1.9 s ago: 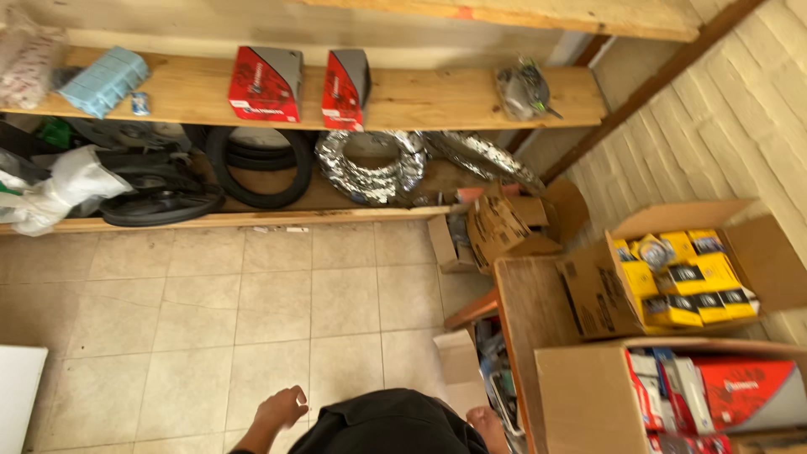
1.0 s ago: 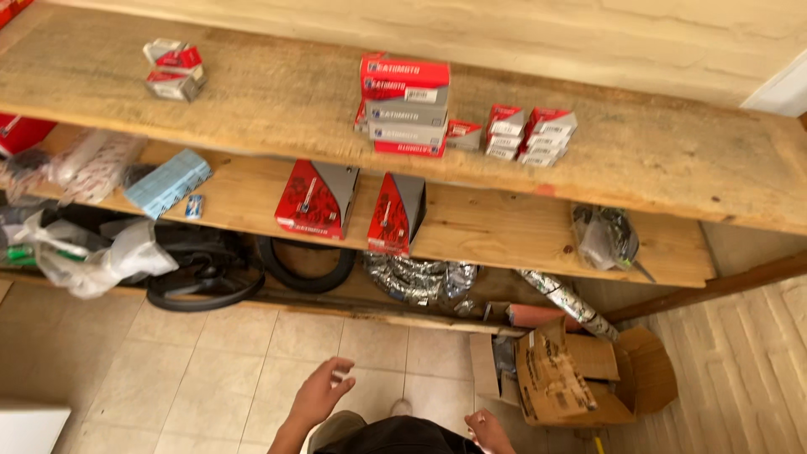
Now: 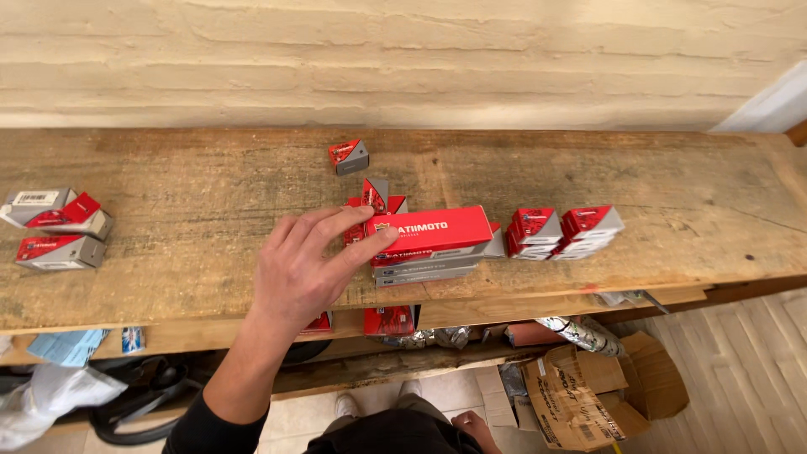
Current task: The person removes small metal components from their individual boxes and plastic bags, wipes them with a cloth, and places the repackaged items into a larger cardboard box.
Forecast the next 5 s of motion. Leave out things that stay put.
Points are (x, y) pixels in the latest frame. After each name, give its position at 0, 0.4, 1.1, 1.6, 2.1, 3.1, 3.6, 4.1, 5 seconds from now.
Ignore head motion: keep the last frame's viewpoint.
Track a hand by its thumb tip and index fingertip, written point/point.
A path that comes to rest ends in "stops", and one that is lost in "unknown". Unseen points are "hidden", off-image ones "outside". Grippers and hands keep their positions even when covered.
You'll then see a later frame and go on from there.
red and gray Catimoto box: (429, 231) (411, 208) (531, 435) outside outside outside outside outside outside
left hand: (345, 231)/(393, 228) (359, 234)/(354, 195) (493, 416)/(518, 375) outside outside outside unknown
right hand: (450, 416)/(455, 421) (458, 378)/(462, 383) (496, 449)/(497, 444) outside outside outside outside outside outside

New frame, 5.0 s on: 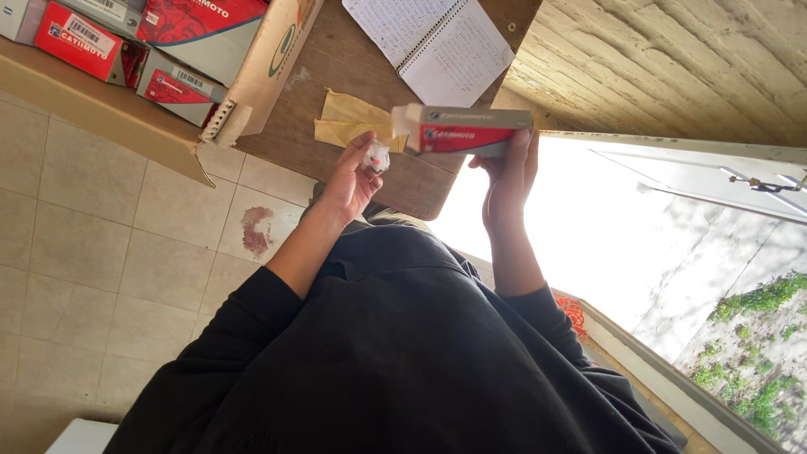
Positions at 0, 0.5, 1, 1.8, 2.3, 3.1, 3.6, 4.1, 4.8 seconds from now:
red and gray Catimoto box: (469, 131) (374, 69) stops
small metal valve with thin stem: (375, 158) (325, 143) (359, 136) (384, 146) (375, 149) (329, 161) (324, 159) (305, 156) (318, 147)
small clear plastic bag: (376, 158) (350, 156) (366, 137) (392, 143) (383, 147) (368, 130) (372, 123) stops
thin red filter sleeve: hidden (354, 164) (374, 156) (406, 142) (387, 143) (343, 162) (357, 173) (417, 166) (391, 162)
left hand: (372, 145)/(373, 136) (321, 132)/(327, 121) (341, 124)/(349, 111) (377, 122)/(387, 117) (370, 126)/(375, 123) (330, 133)/(339, 153) (338, 162)/(342, 153) (301, 143)/(311, 149) (322, 158)/(326, 139)
right hand: (526, 127)/(506, 124) (424, 129)/(392, 139) (374, 146)/(371, 162) (415, 152)/(420, 129) (395, 154)/(408, 154) (400, 135)/(377, 153) (371, 160)/(375, 194) (422, 169)/(432, 175) (392, 175)/(405, 170)

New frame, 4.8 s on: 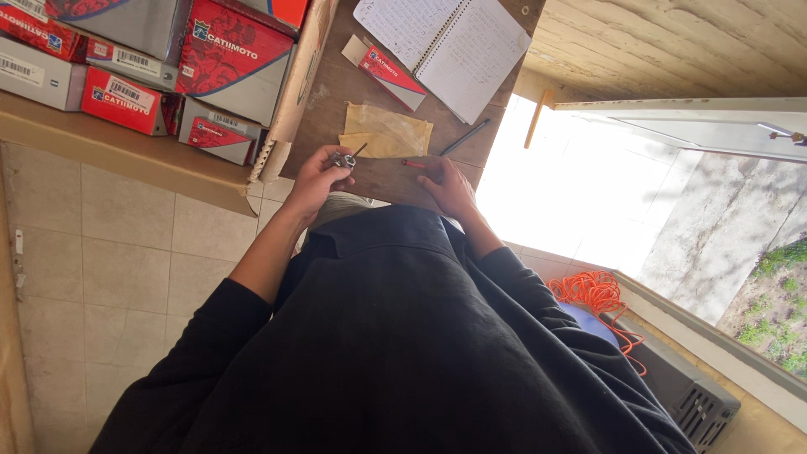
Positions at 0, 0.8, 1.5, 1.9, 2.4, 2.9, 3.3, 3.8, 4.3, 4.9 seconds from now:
small metal valve with thin stem: (344, 160) (354, 153) (346, 165) (348, 168) (350, 158) (365, 158) (388, 190) (383, 165) (378, 142) (357, 127)
small clear plastic bag: (393, 127) (382, 114) (449, 112) (438, 106) stops
thin red filter sleeve: (415, 164) (419, 165) (423, 166) hidden hidden hidden hidden hidden hidden (417, 146)
yellow cloth: (385, 131) (385, 131) (385, 131) (381, 132) (371, 150) (374, 139) (401, 123) (378, 131) (398, 173) (384, 175)
left hand: (349, 170)/(351, 151) (363, 163)/(360, 147) (352, 168)/(352, 156) (349, 174)/(338, 159) (357, 167)/(351, 154) (393, 165)/(392, 162) (402, 175)/(407, 168) (387, 140)/(386, 139) (389, 150)/(378, 145) (368, 133)/(355, 123)
right hand: (418, 177)/(429, 170) (398, 148)/(411, 149) (446, 131)/(460, 126) (397, 160)/(397, 136) (373, 144)/(382, 156) (385, 126)/(382, 115) (424, 101)/(418, 111) (377, 166)/(375, 130) (386, 166)/(387, 135) (409, 146)/(414, 138)

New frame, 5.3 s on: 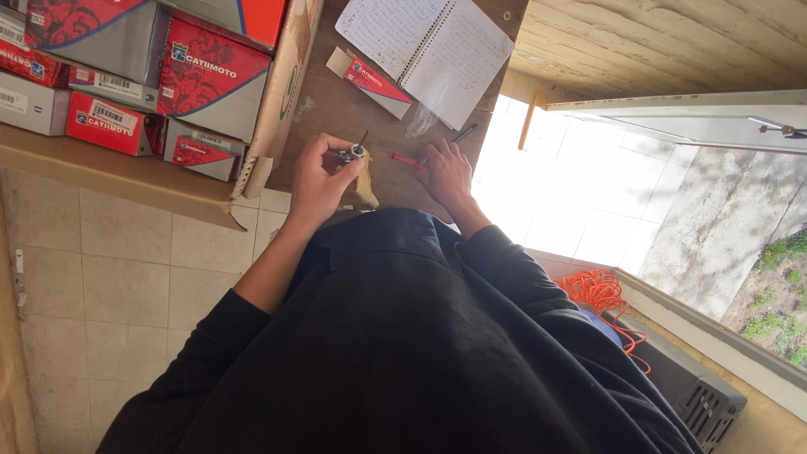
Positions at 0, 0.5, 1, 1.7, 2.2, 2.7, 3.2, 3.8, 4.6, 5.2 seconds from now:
small metal valve with thin stem: (353, 153) (362, 157) (360, 158) (365, 157) (363, 158) (374, 161) (398, 166) (433, 168) (484, 136) (509, 114)
thin red filter sleeve: (405, 160) (408, 143) (409, 144) (414, 144) (414, 145) (397, 153) (428, 164) (452, 158) (481, 99) (474, 124)
left hand: (362, 163)/(351, 148) (364, 168)/(364, 151) (362, 167)/(362, 152) (367, 168)/(366, 152) (365, 168)/(364, 152) (375, 170)/(376, 155) (403, 174)/(401, 161) (437, 177)/(435, 162) (446, 81)/(439, 74) (420, 122)/(428, 126)
right hand: (416, 171)/(424, 164) (428, 135)/(427, 130) (428, 130)/(429, 130) (433, 127)/(436, 132) (430, 127)/(436, 135) (405, 143)/(411, 147) (456, 147)/(399, 139) (469, 138)/(424, 152) (480, 142)/(470, 122) (511, 122)/(518, 113)

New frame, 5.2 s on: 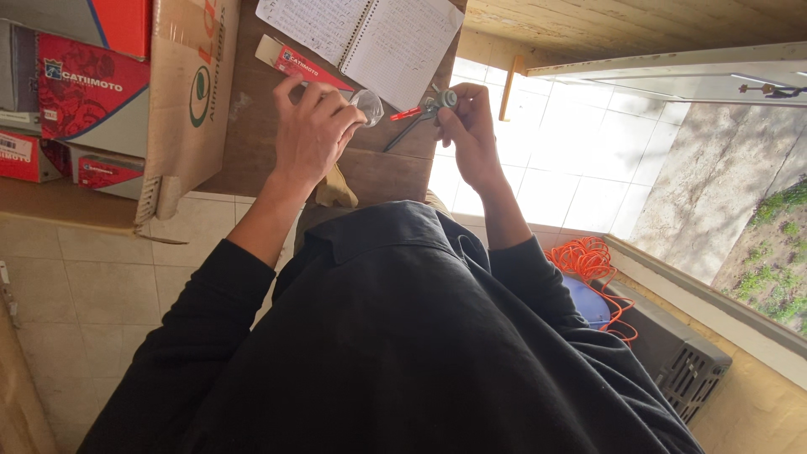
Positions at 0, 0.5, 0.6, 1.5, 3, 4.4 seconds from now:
small metal valve with thin stem: (441, 102) (363, 142) (351, 148) (338, 157) (326, 158) (351, 152)
small clear plastic bag: (364, 107) (342, 145) (333, 149) (312, 194) (328, 155) (347, 152)
thin red filter sleeve: (406, 115) (373, 143) (364, 150) (307, 198) hidden hidden
left hand: (352, 116)/(357, 121) (340, 131)/(346, 145) (332, 147)/(329, 155) (318, 169)/(318, 171) (331, 165)/(314, 150) (331, 140)/(332, 127)
right hand: (443, 111)/(450, 100) (365, 155)/(375, 138) (350, 161)/(366, 141) (337, 145)/(339, 134) (340, 150)/(348, 159) (329, 164)/(345, 143)

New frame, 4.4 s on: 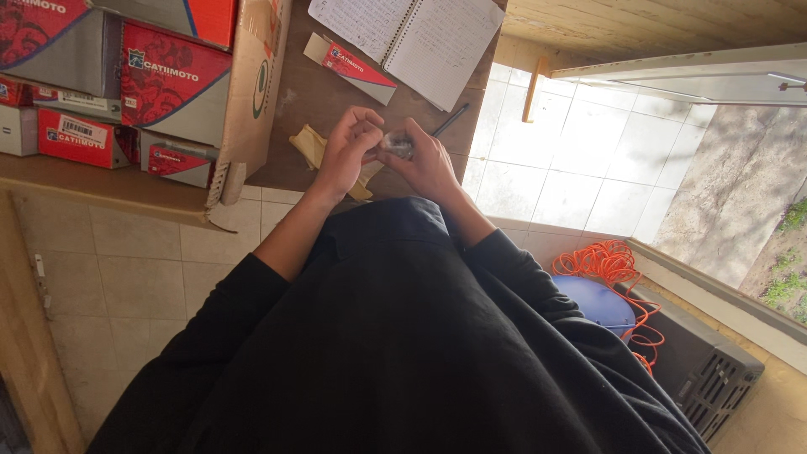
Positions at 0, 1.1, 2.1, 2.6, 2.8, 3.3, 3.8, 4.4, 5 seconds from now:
red and gray Catimoto box: (357, 73) (388, 118) (411, 126) (402, 129) (395, 128) (386, 123) (383, 125) (380, 120) (351, 119)
small metal valve with thin stem: (398, 145) (419, 96) (412, 129) hidden hidden hidden hidden hidden hidden
small clear plastic bag: (395, 145) (396, 74) (412, 129) hidden hidden hidden hidden hidden hidden
yellow cloth: (325, 159) (325, 159) (325, 159) (325, 159) (325, 159) (325, 159) (325, 159) (325, 159) (336, 190)
left hand: (382, 133)/(381, 121) (383, 138)/(381, 115) (395, 150)/(395, 117) (390, 151)/(389, 119) (389, 146)/(375, 119) (379, 142)/(378, 120) (380, 142)/(372, 112) (378, 139)/(381, 119) (340, 116)/(323, 100)
right hand: (377, 157)/(391, 137) (423, 85)/(394, 86) (404, 143)/(420, 114) (394, 135)/(407, 134) (405, 128)/(412, 136) (396, 123)/(403, 111) (392, 140)/(391, 120) (395, 129)/(398, 126) (357, 198)/(347, 168)

